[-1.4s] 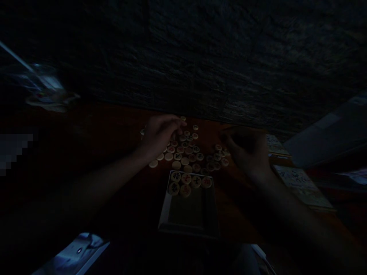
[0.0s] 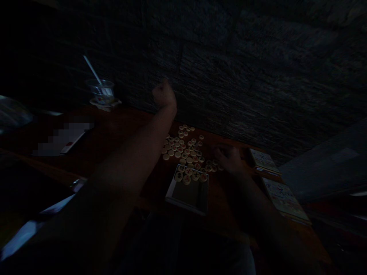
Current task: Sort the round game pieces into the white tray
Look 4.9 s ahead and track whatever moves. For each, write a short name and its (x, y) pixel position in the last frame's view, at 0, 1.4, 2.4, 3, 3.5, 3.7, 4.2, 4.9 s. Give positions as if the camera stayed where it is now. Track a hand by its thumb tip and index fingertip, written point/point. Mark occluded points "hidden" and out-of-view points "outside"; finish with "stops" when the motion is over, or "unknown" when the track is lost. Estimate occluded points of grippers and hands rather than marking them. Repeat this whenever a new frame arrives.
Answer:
left hand: (173, 79)/(178, 89) (193, 145)/(195, 148) (199, 149)/(202, 143) (198, 148)/(200, 142) (199, 148)/(202, 142) (199, 144)/(201, 140) (200, 150)/(200, 144) (200, 147)/(200, 142)
right hand: (214, 148)/(211, 152) (205, 156)/(204, 153) (199, 143)/(200, 145) (198, 145)/(200, 141) (199, 143)/(199, 141) (198, 146)/(200, 140) (198, 143)/(199, 145) (198, 145)/(199, 142)

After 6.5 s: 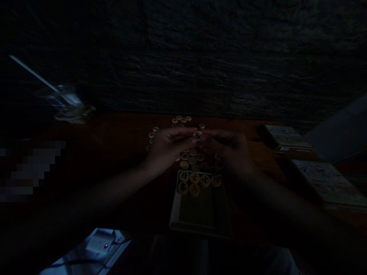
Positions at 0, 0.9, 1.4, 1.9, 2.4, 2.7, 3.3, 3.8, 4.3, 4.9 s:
round wooden game piece with dark character: (198, 136) (199, 139) (199, 140) (200, 140) (198, 143) (199, 143) (199, 143) (199, 143) (197, 136) (198, 138)
left hand: (201, 141)/(199, 131) (202, 137)/(205, 143) (202, 139)/(204, 144) (202, 136)/(204, 147) (201, 137)/(204, 146) (202, 140)/(204, 146) (202, 139)/(203, 149) (201, 138)/(205, 143) (200, 140)/(200, 132) (199, 141)/(202, 133)
right hand: (201, 137)/(199, 132) (199, 147)/(195, 134) (199, 148)/(193, 135) (198, 148)/(194, 137) (198, 150)/(194, 137) (198, 150)/(194, 137) (199, 150)/(194, 134) (198, 149)/(194, 136) (199, 142)/(196, 135) (195, 143)/(197, 140)

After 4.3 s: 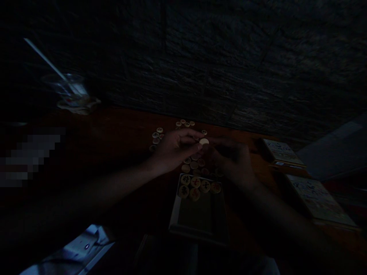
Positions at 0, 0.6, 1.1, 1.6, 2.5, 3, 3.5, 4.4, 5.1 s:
round wooden game piece with dark character: (204, 142) (205, 144) (204, 144) (205, 148) (207, 147) (204, 146) (206, 146) (207, 144) (203, 150)
left hand: (207, 147)/(206, 138) (205, 147)/(208, 140) (208, 151)/(208, 140) (210, 153)/(210, 143) (210, 158)/(211, 145) (206, 145)/(207, 140) (209, 156)/(207, 145) (204, 145)/(202, 139) (205, 147)/(203, 136)
right hand: (205, 148)/(202, 141) (202, 149)/(203, 146) (204, 146)/(201, 144) (203, 148)/(203, 149) (203, 148)/(204, 151) (203, 149)/(201, 146) (204, 147)/(202, 152) (207, 149)/(207, 138) (200, 157)/(199, 145)

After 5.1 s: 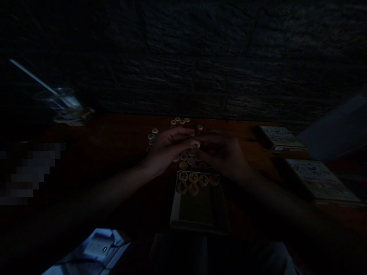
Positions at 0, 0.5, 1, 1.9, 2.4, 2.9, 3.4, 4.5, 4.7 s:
round wooden game piece with dark character: (196, 145) (198, 146) (234, 159) hidden hidden (204, 192) stops
left hand: (197, 142)/(195, 131) (200, 145)/(199, 138) (193, 133)/(193, 136) (198, 142)/(199, 144) (197, 142)/(198, 145) (185, 130)/(189, 135) (185, 137)/(188, 140) (185, 148)/(190, 148) (185, 147)/(189, 148)
right hand: (193, 152)/(191, 141) (195, 152)/(191, 145) (217, 160)/(210, 154) (220, 203)/(203, 202) (207, 201)/(199, 193) (219, 131)/(217, 132) (221, 132)/(215, 132) unknown

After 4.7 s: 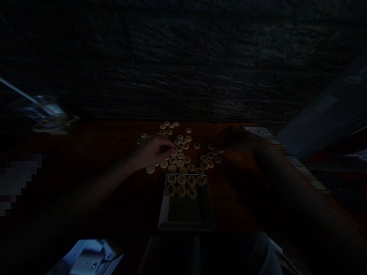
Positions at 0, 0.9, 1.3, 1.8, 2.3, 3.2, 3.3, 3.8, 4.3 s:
round wooden game piece: (220, 150) (185, 148) (183, 150) (182, 146) (186, 147) (185, 147) (184, 147) (183, 144) (183, 144)
left hand: (174, 150)/(177, 151) (187, 152)/(188, 146) (186, 155)/(189, 145) (184, 146)/(186, 140) (189, 154)/(189, 143) (188, 153)/(187, 143) (189, 154)/(186, 145) (187, 148)/(187, 139) (188, 149)/(187, 139)
right hand: (213, 141)/(220, 142) (183, 154)/(179, 143) (179, 149)/(184, 151) (182, 146)/(182, 146) (180, 149)/(183, 150) (180, 147)/(185, 150) (179, 148)/(185, 151) (182, 148)/(183, 145) (183, 146)/(183, 145)

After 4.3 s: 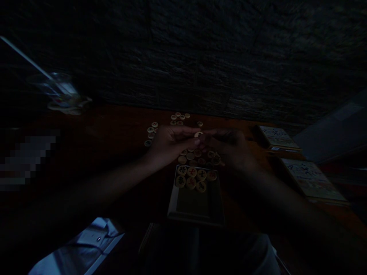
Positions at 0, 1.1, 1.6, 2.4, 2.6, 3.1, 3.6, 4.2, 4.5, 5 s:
left hand: (203, 142)/(202, 132) (202, 136)/(199, 136) (204, 141)/(202, 131) (197, 133)/(201, 134) (199, 136)/(202, 137) (201, 136)/(203, 141) stops
right hand: (200, 138)/(198, 137) (193, 147)/(198, 139) (203, 132)/(202, 136) (200, 141)/(197, 130) (199, 148)/(195, 132) stops

